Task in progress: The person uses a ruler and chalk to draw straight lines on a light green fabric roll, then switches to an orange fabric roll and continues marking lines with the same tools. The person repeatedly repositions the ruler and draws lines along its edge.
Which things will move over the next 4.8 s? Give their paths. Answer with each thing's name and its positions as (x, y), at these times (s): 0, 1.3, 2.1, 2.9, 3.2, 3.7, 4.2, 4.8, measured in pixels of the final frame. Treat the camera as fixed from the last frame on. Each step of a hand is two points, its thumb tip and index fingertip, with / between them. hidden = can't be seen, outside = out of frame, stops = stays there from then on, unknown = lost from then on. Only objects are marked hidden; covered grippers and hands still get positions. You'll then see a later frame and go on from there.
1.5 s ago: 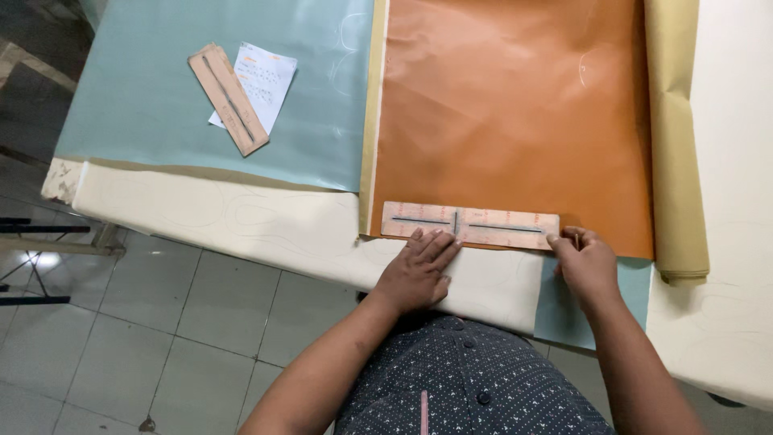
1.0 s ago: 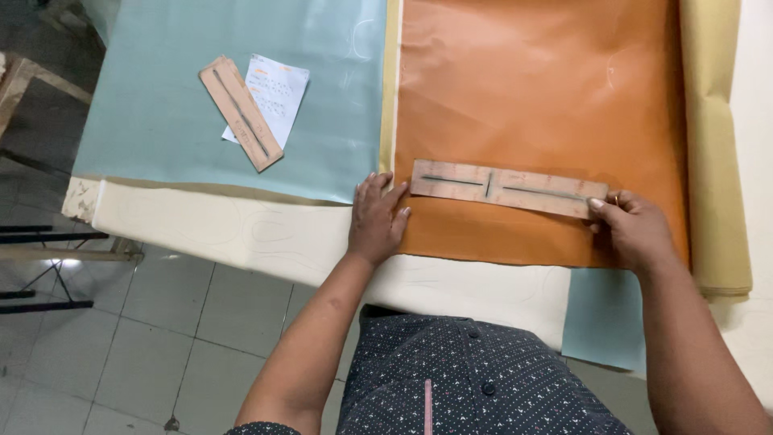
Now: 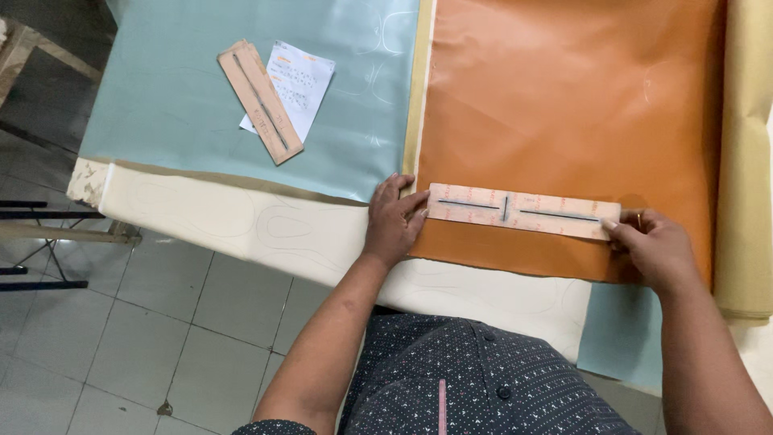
thin gold marking pen: (639, 220) (636, 222) (645, 199) (429, 197) (436, 174) (444, 177) (632, 203) (632, 235)
left hand: (423, 214)/(425, 194) (421, 209)/(427, 193) (504, 259)/(506, 217) (509, 267)/(504, 238) (505, 270)/(508, 225) (501, 267)/(508, 234) (502, 264)/(516, 226) (500, 267)/(516, 227)
right hand: (610, 223)/(613, 223) (606, 222)/(615, 219) (630, 198)/(633, 201) (426, 200)/(430, 199) (433, 178)/(436, 178) (447, 182)/(447, 180) (625, 204)/(629, 204) (638, 236)/(642, 236)

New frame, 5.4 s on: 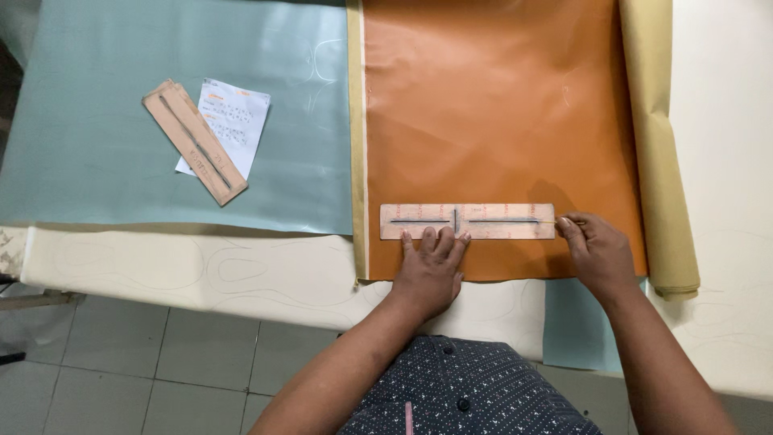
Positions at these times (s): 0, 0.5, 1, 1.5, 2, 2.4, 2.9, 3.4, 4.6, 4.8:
slotted cardboard ruler with red marks and a crosswise slot: (467, 221) (468, 222) (471, 221) (468, 221) (465, 218) (475, 177) (471, 184) stops
thin gold marking pen: (558, 221) (472, 221) (405, 219) (487, 207) (575, 219) (578, 180) (572, 181) stops
left hand: (460, 276)/(463, 233) (464, 271)/(465, 234) (459, 277)/(453, 241) (462, 279)/(462, 236) (382, 224)/(373, 211) (367, 194)/(369, 178) (374, 198)/(378, 189) stops
right hand: (562, 221)/(564, 218) (472, 221)/(477, 217) (414, 225)/(411, 219) (494, 215)/(491, 214) (550, 217)/(556, 213) (552, 181)/(558, 175) (549, 183)/(553, 175) stops

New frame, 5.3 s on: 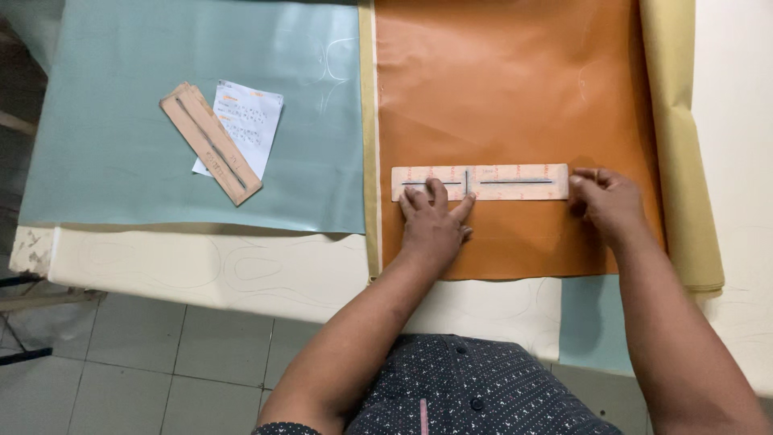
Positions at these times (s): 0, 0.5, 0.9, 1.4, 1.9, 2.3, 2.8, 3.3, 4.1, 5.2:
thin gold marking pen: (595, 176) (428, 176) (396, 185) (397, 157) (465, 159) (585, 160) (593, 196) (576, 183) (436, 181) (579, 187)
left hand: (469, 232)/(470, 196) (475, 237)/(465, 200) (476, 234)/(469, 198) (479, 237)/(471, 206) (482, 237)/(477, 197) (478, 239)/(489, 197) (477, 240)/(491, 197) (477, 242)/(487, 198) (478, 243)/(473, 202) (470, 244)/(466, 203)
right hand: (580, 175)/(579, 173) (435, 173)/(435, 171) (391, 184)/(397, 182) (396, 159)/(399, 158) (465, 162)/(467, 158) (588, 159)/(591, 157) (598, 191)/(602, 191) (584, 180)/(585, 178) (442, 182)/(439, 177) (544, 200)/(583, 184)

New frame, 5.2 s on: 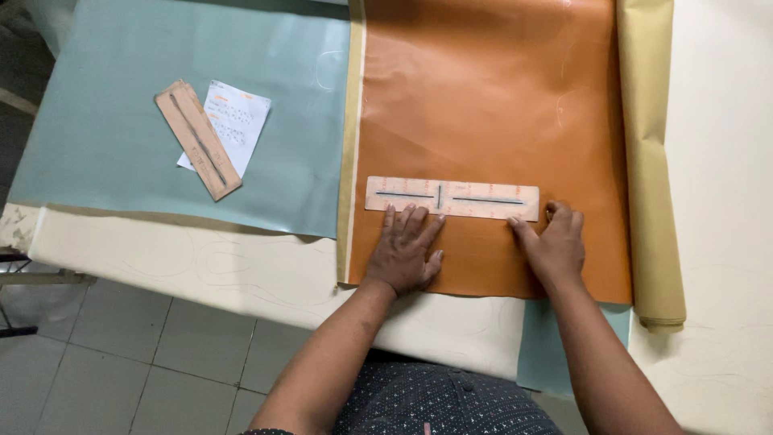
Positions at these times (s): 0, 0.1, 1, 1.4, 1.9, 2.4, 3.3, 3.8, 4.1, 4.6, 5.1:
slotted cardboard ruler with red marks and a crosswise slot: (452, 198) (451, 199) (519, 158) (469, 172) (459, 165) stops
thin gold marking pen: (550, 209) (547, 208) (607, 212) (576, 185) (569, 176) (564, 182) stops
left hand: (440, 256)/(439, 216) (439, 256)/(439, 216) (436, 266)/(435, 242) (380, 191)/(377, 179) (367, 176)/(368, 163) (369, 175)/(369, 163) (370, 178)/(371, 165) (434, 199)/(435, 172) (440, 200)/(442, 170) (446, 208)/(439, 170) (447, 208)/(444, 171)
right hand: (516, 219)/(554, 206) (510, 218)/(550, 205) (581, 209)/(593, 207) (550, 182)/(556, 175) (540, 176)/(546, 175) (543, 181)/(545, 178) (543, 182)/(548, 177) (547, 183)/(548, 177) (548, 185)/(550, 179) (539, 187)/(549, 176) (540, 187)/(549, 176)

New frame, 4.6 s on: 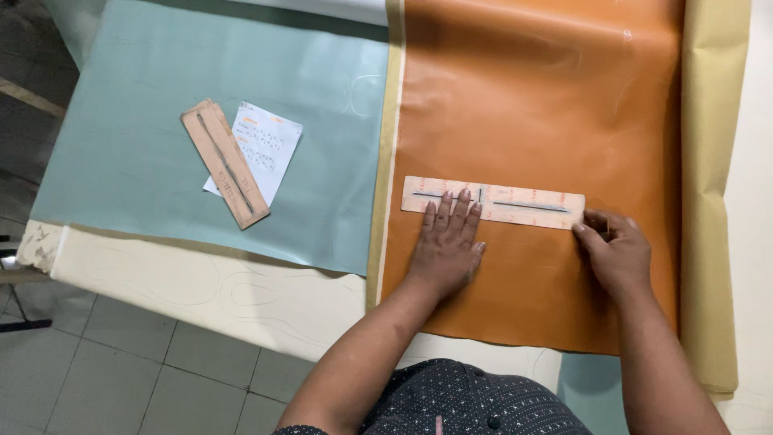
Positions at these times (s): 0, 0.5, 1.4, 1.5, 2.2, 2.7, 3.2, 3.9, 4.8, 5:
thin gold marking pen: (608, 226) (607, 226) (423, 192) (414, 193) (410, 163) (420, 168) (515, 181) (602, 196) (553, 207) (499, 205)
left hand: (480, 245)/(474, 204) (482, 246)/(479, 205) (483, 247)/(488, 224) (481, 245)/(486, 225) (484, 251)/(491, 221) (483, 244)/(491, 219) (491, 245)/(504, 210) (496, 243)/(510, 209) (492, 253)/(490, 217) (492, 251)/(490, 217)
right hand: (579, 226)/(590, 214) (581, 227)/(590, 215) (428, 186)/(429, 185) (412, 187)/(416, 186) (410, 168)/(413, 168) (421, 172)/(419, 167) (515, 183)/(517, 179) (605, 197)/(609, 196) (558, 207)/(561, 205) (508, 200)/(511, 198)

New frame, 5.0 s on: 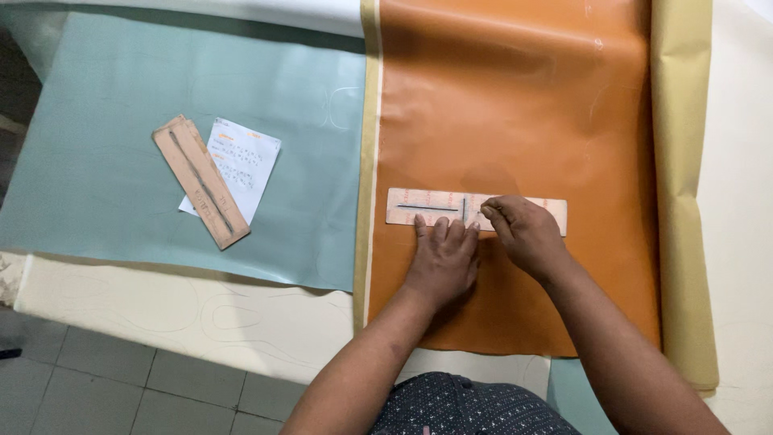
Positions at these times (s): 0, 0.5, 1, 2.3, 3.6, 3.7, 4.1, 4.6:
slotted cardboard ruler with red marks and a crosswise slot: (476, 211) (476, 212) (477, 211) (470, 194) (479, 174) stops
thin gold marking pen: (482, 213) (414, 204) (467, 202) (558, 320) (574, 207) (576, 207) (576, 208) hidden
left hand: (477, 258)/(473, 224) (472, 258)/(469, 222) (476, 261)/(468, 228) (444, 221)/(421, 188) (394, 188)/(383, 172) (388, 187)/(387, 172) (378, 192)/(388, 177) (388, 188)/(388, 179)
right hand: (490, 208)/(493, 206) (421, 205)/(419, 199) (468, 206)/(472, 206) (553, 332)/(558, 304) (555, 209)/(571, 185) stops

